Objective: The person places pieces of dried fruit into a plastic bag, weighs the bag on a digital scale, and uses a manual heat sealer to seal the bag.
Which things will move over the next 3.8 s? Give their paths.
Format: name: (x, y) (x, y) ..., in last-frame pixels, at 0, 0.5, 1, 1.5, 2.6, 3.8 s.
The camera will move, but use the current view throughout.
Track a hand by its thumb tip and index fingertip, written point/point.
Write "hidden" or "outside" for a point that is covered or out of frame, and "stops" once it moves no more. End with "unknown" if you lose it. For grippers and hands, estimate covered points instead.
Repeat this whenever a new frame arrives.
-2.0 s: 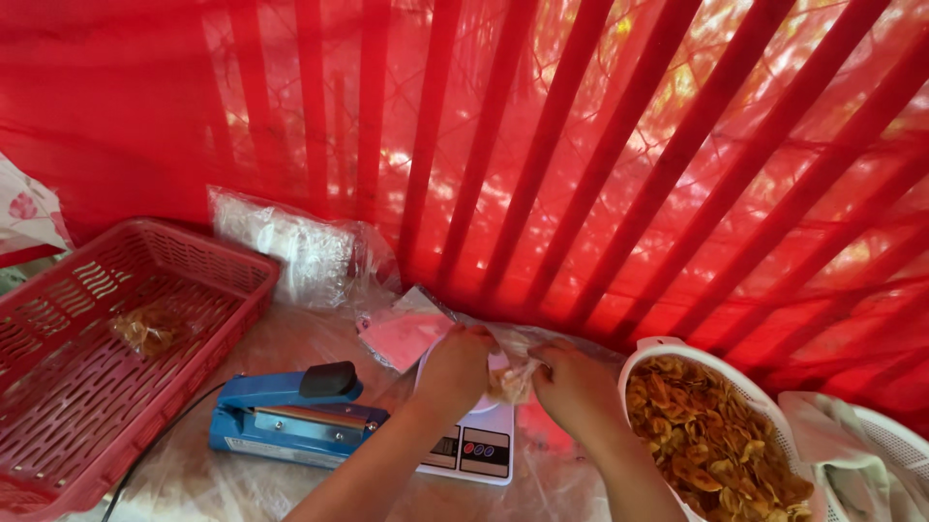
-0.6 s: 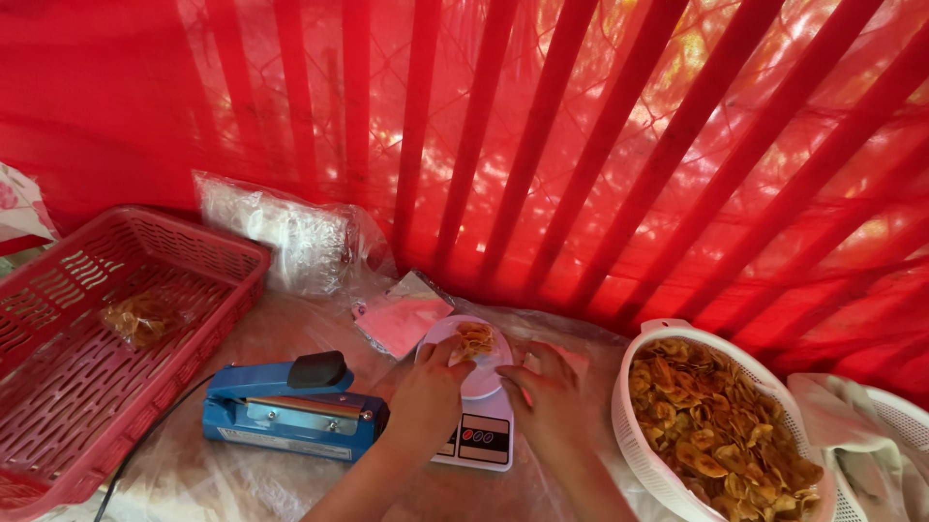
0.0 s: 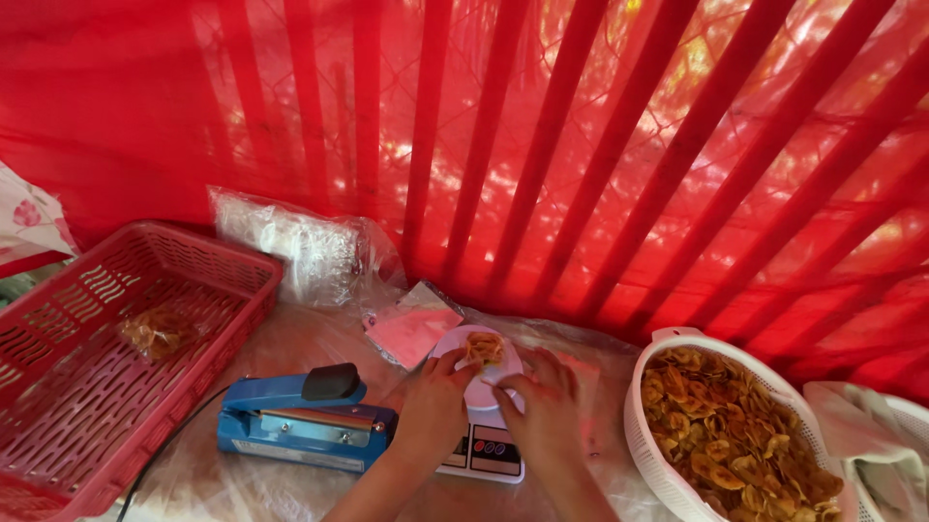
small clear plastic bag for dried fruit: (483, 349) (481, 348) (483, 350) (520, 383) (522, 395) (527, 429)
left hand: (455, 396)/(476, 363) (451, 390)/(476, 362) (461, 393)/(469, 372) (500, 365)/(487, 358) (491, 360)/(510, 366) (494, 385)/(509, 385)
right hand: (502, 393)/(504, 384) (720, 405)/(729, 390) (519, 403)/(496, 372) (541, 366)/(560, 366) (558, 366)/(548, 357) (573, 390)/(559, 383)

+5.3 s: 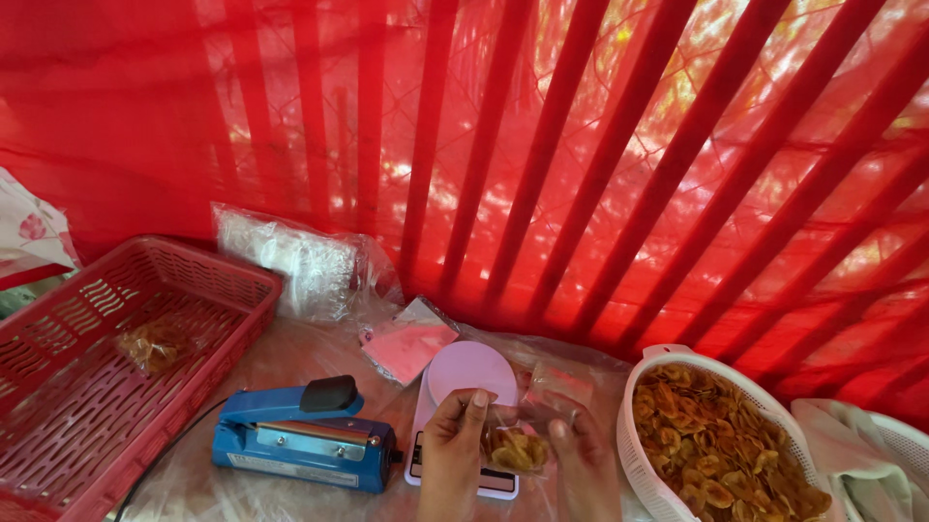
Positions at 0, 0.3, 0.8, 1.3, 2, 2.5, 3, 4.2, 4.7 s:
small clear plastic bag for dried fruit: (517, 441) (510, 445) (526, 427) (509, 444) (473, 465) (337, 420) (302, 448) stops
left hand: (477, 394)/(494, 398) (473, 396)/(490, 400) (481, 445)/(486, 439) (471, 435)/(470, 410) (421, 430)/(442, 431) (296, 463)/(308, 443) (293, 459)/(297, 437) (304, 452)/(283, 434) (314, 451)/(282, 433)
right hand: (556, 423)/(548, 410) (548, 418)/(537, 399) (573, 396)/(556, 385) (536, 412)/(520, 406) (502, 421)/(486, 420) (359, 412)/(350, 391) (334, 478)/(302, 457) (348, 467)/(329, 447) (343, 476)/(332, 432)

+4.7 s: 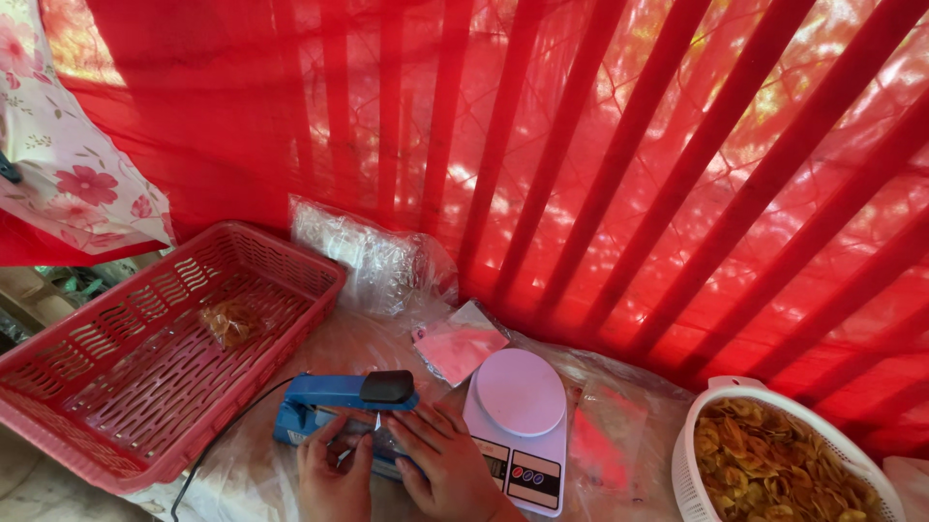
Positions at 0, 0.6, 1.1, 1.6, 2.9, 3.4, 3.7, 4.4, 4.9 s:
small clear plastic bag for dried fruit: (366, 432) (363, 431) (366, 436) (364, 432) (374, 387) (376, 388) (375, 390) (378, 389) (374, 425)
left hand: (369, 439)/(342, 418) (367, 438)/(332, 412) (367, 438)/(332, 412) (367, 438)/(329, 416) (337, 446)/(327, 440) (357, 437)/(368, 450) (356, 437)/(368, 450) (365, 439)/(375, 454) (365, 433)/(376, 449)
right hand: (397, 467)/(390, 423) (380, 443)/(373, 405) (407, 420)/(403, 385) (396, 419)/(389, 383) (408, 435)/(401, 414) (417, 434)/(401, 417) (426, 434)/(402, 420) (425, 433)/(404, 414) (403, 415)/(391, 397)

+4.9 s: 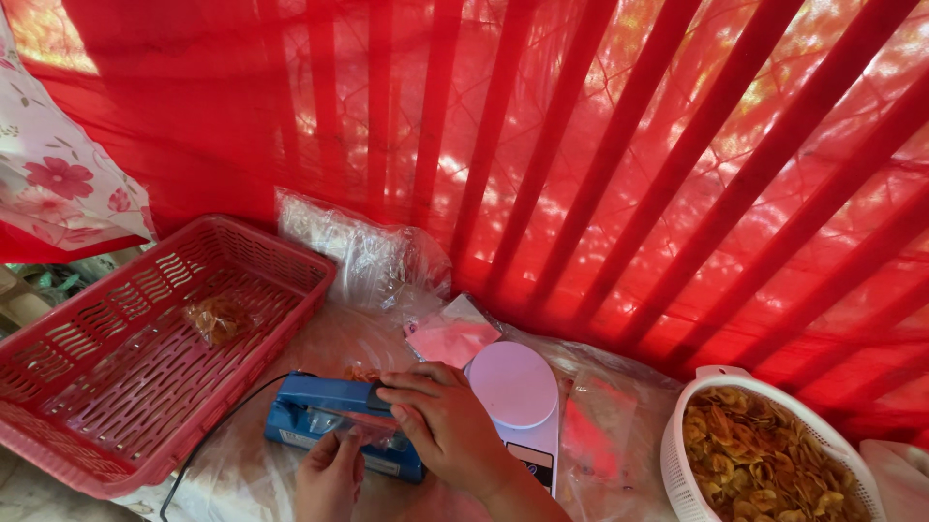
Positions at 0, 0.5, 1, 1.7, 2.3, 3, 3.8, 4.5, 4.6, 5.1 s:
small clear plastic bag for dried fruit: (363, 421) (358, 419) (365, 386) (372, 387) (375, 386) (377, 389) (364, 418) (515, 485) (522, 492) (516, 497)
left hand: (354, 429)/(365, 445) (363, 427)/(373, 437) (362, 429)/(374, 442) (360, 435)/(374, 445) (362, 435)/(373, 445) (366, 437)/(376, 448) (366, 428)/(373, 440) (507, 453)/(505, 438) (496, 461)/(488, 426) (493, 477)/(508, 470)
right hand: (394, 410)/(381, 393) (380, 402)/(374, 385) (394, 416)/(385, 398) (406, 427)/(392, 410) (412, 423)/(394, 409) (422, 430)/(398, 416) (395, 405)/(384, 385) (520, 493)/(509, 460) (530, 501)/(516, 470) (518, 507)/(508, 479)

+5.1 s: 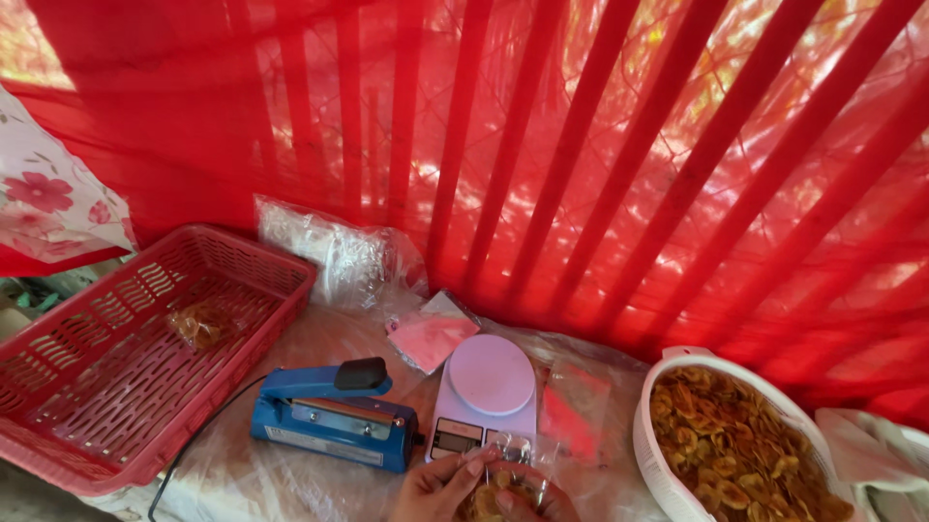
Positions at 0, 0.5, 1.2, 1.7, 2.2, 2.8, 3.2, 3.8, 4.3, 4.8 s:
small clear plastic bag for dried fruit: (501, 486) (483, 490) (468, 481) (435, 471) (185, 325) (173, 365) stops
small clear plastic bag for dried fruit: hidden hidden hidden hidden hidden (582, 421) (581, 426) (636, 438) (602, 411) (595, 440)
left hand: (475, 466)/(490, 459) (453, 458)/(478, 461) (457, 471)/(462, 448) (404, 438)/(418, 427) (155, 275)/(145, 269) (516, 470)/(521, 448) (551, 434)/(563, 394) (577, 418)/(582, 367) (580, 389)/(585, 388) (600, 426)/(580, 404)
right hand: (502, 494)/(492, 469) (505, 487)/(487, 474) (483, 477)/(474, 454) (481, 485)/(469, 460) (545, 463)/(540, 443) (579, 476)/(578, 452) (585, 444)/(595, 440) (663, 418)/(658, 407) (646, 421)/(635, 417) (600, 445)/(605, 446)

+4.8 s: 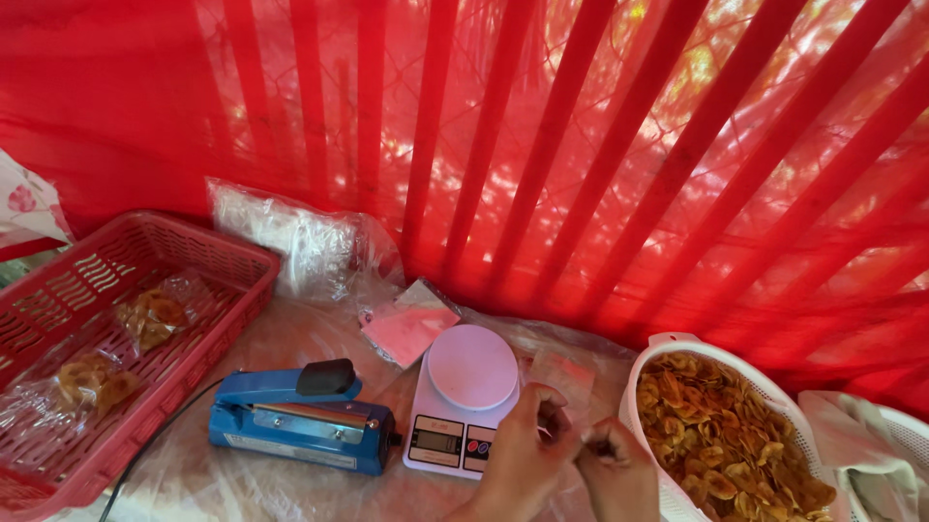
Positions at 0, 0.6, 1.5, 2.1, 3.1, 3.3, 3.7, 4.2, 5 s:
small clear plastic bag for dried fruit: (569, 435) (595, 449) (580, 421) (601, 417) (571, 415) (567, 415) (568, 415) (579, 396) (570, 401)
handful of dried fruit slices: hidden hidden (756, 446) (786, 410) (584, 383) (578, 387) (570, 423) (570, 417) (569, 406)
left hand: (578, 430)/(557, 408) (570, 454)/(584, 443) (553, 413)/(580, 399) (581, 420)/(610, 394) (559, 399)/(560, 367) (559, 400)/(560, 368) (570, 401)/(574, 375) (558, 390)/(566, 357) (557, 404)/(570, 379)
right hand: (575, 443)/(581, 444) (615, 447)/(614, 433) (744, 462)/(751, 426) (782, 417)/(770, 401) (584, 409)/(568, 373) (578, 402)/(570, 372) (577, 389)/(577, 385) (606, 410)/(607, 390) (659, 398)/(668, 369)

